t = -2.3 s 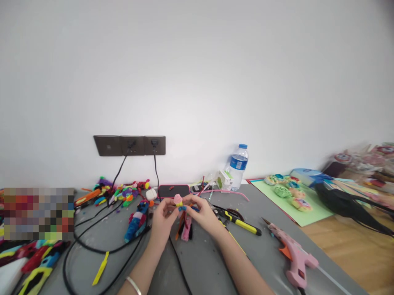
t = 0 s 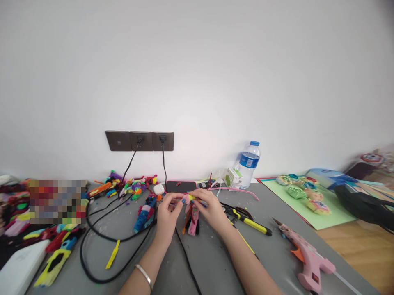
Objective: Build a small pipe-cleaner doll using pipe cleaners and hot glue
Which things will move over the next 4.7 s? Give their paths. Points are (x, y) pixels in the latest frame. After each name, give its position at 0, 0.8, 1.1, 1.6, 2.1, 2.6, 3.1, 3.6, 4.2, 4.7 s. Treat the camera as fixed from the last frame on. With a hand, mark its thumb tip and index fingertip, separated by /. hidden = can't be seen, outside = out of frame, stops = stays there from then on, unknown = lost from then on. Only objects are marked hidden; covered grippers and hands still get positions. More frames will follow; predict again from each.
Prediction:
left hand: (183, 199)/(184, 198) (183, 200)/(182, 199) (174, 193)/(174, 198) (176, 194)/(170, 201) (179, 194)/(182, 197) (178, 193)/(176, 203) (181, 195)/(178, 198) (176, 192)/(173, 203) (181, 198)/(179, 194) (185, 202)/(186, 198)

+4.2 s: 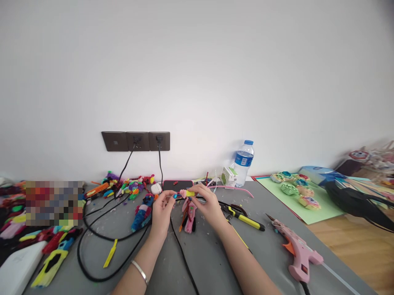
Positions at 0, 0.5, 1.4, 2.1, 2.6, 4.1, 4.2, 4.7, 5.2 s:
left hand: (177, 196)/(175, 193) (181, 201)/(182, 196) (178, 200)/(180, 201) (178, 200)/(180, 202) (178, 201)/(181, 203) (176, 194)/(175, 197) (176, 195)/(174, 197) (178, 196)/(171, 201) (178, 193)/(175, 194)

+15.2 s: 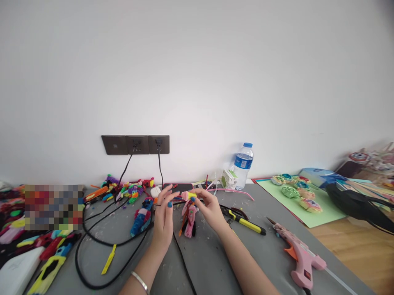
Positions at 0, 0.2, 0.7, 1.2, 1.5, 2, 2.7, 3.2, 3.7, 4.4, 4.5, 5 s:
yellow pipe-cleaner doll body with pink head: (190, 196) (189, 196) (186, 200) (167, 194) (168, 197) (174, 195) (203, 239) stops
light pink pipe cleaner: hidden hidden hidden hidden (196, 192) (188, 194) (193, 192) (190, 199) (190, 201) (181, 202) (182, 200) (189, 199)
left hand: (170, 203)/(179, 193) (171, 203)/(181, 194) (185, 205)/(187, 196) (168, 196)/(170, 191) (170, 198)/(172, 193) (174, 197)/(176, 194) (195, 220)/(195, 219) (184, 205)/(185, 204) (187, 209)/(187, 212) (174, 197)/(174, 200) (176, 197)/(175, 200) (186, 204)/(186, 209)
right hand: (192, 196)/(189, 194) (192, 196)/(189, 194) (189, 203)/(193, 202) (202, 190)/(199, 191) (199, 197)/(190, 194) (198, 195)/(192, 192) (199, 190)/(198, 190) (197, 195)/(195, 195) (197, 194)/(194, 194) (186, 205)/(186, 208) (189, 202)/(188, 204) (198, 193)/(194, 195)

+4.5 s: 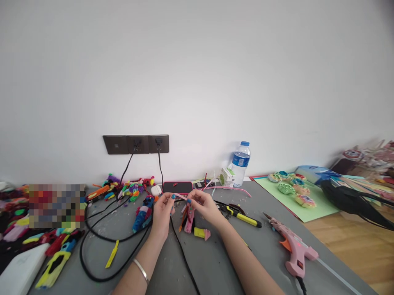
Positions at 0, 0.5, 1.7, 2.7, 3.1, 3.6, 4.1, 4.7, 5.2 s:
light pink pipe cleaner: (182, 197) (189, 196) (184, 196) (189, 196) (191, 199) (187, 200) (187, 201) (186, 200) (186, 203)
left hand: (175, 194)/(175, 197) (185, 201)/(185, 206) (177, 197)/(177, 199) (185, 201)/(185, 204) (191, 208)/(189, 212) (187, 201)/(189, 213) (189, 203)/(190, 212) (184, 202)/(187, 206) (183, 205)/(185, 210)
right hand: (188, 198)/(187, 201) (197, 190)/(194, 192) (191, 196)/(192, 199) (195, 191)/(191, 192) (194, 193)/(192, 191) (189, 200)/(188, 201) (189, 199)/(190, 203) (190, 196)/(188, 202) (187, 204)/(189, 207)

